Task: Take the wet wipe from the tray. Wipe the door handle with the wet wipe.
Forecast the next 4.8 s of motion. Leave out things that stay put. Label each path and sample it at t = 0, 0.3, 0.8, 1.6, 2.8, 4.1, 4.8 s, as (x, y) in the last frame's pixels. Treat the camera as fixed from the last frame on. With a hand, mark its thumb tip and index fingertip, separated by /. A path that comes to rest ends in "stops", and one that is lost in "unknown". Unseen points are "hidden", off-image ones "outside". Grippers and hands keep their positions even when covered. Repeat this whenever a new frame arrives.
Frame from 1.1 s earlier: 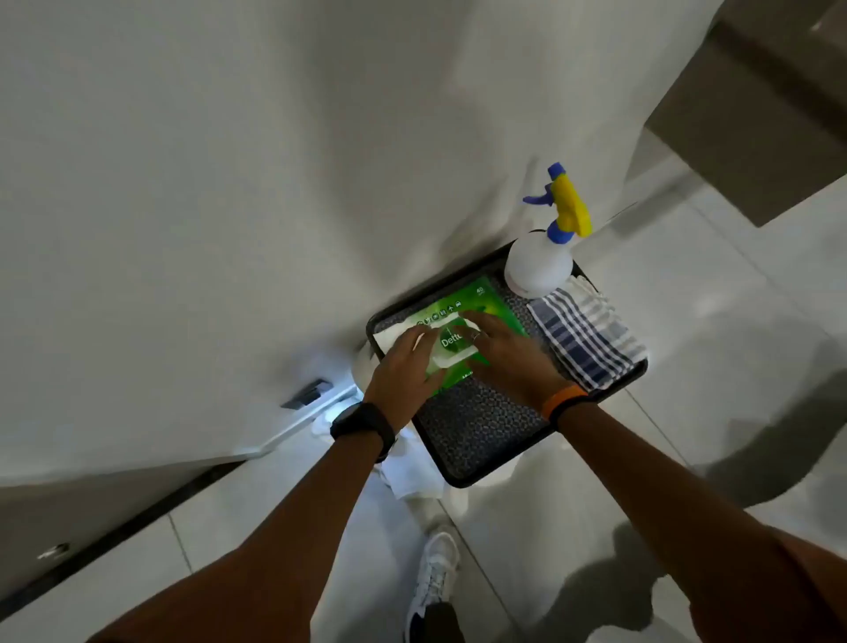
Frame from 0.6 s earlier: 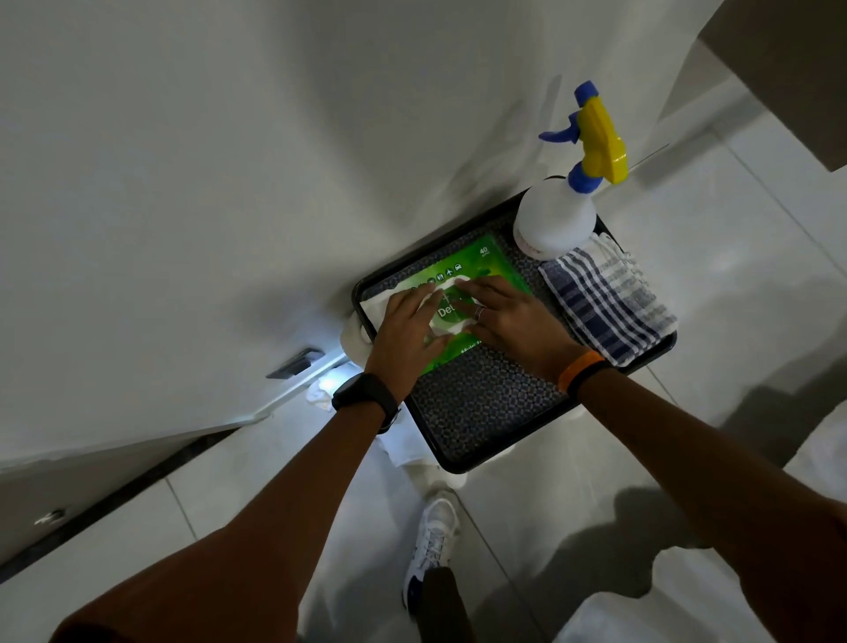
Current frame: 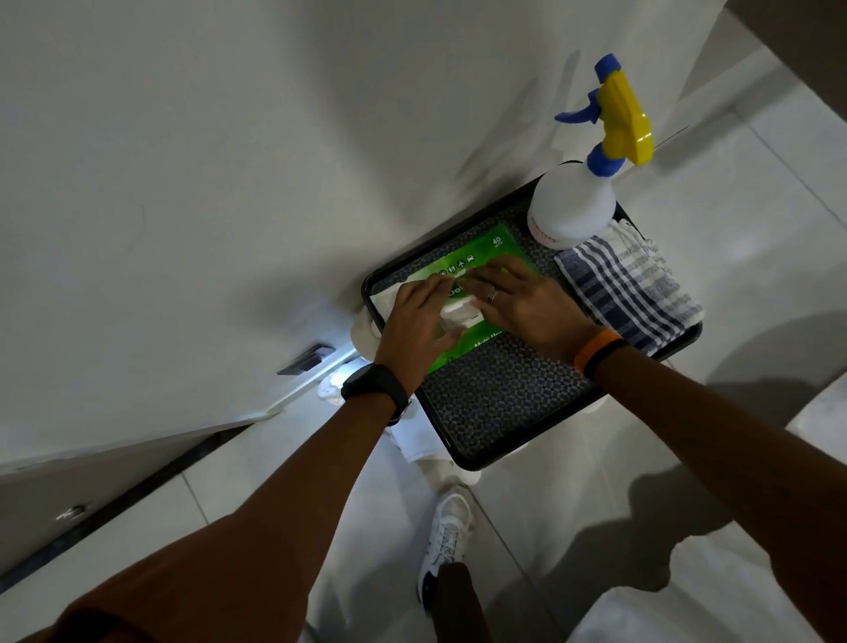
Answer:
white wet wipe: hidden hidden (461, 304) (480, 332) hidden hidden hidden
left hand: (464, 327)/(446, 284) (446, 284)/(445, 272) (433, 274)/(439, 282) (446, 319)/(458, 295) unknown
right hand: (476, 297)/(468, 275) (486, 283)/(491, 248) (462, 298)/(486, 279) (491, 329)/(502, 316) unknown

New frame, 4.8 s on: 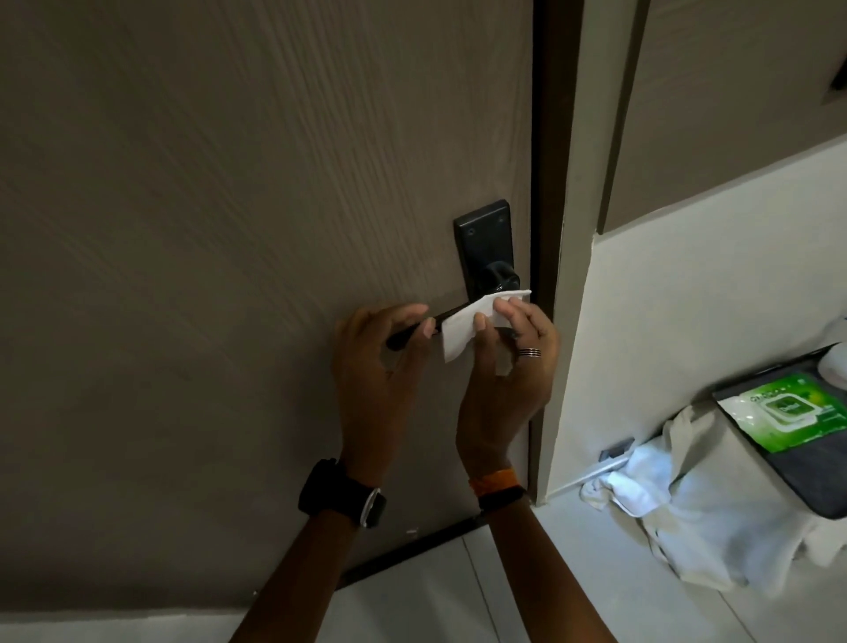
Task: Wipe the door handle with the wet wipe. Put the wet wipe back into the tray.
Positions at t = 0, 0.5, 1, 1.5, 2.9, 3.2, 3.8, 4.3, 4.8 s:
white wet wipe: (474, 321) (459, 321) (418, 342) (430, 335) (439, 329) (436, 340) (619, 443) (839, 476) (828, 479)
left hand: (427, 325)/(421, 314) (397, 251)/(423, 197) (419, 249)/(454, 188) (419, 248)/(455, 186) (434, 362)/(409, 342) (416, 361)/(407, 346) (619, 433)/(612, 426) (824, 487)/(828, 471) (794, 483)/(804, 482)
right hand: (483, 323)/(505, 306) (412, 356)/(475, 310) (375, 382)/(437, 325) (387, 372)/(446, 318) (435, 347)/(449, 324) (443, 345)/(481, 315) (634, 433)/(630, 431) outside/(844, 473) (845, 472)/(845, 463)

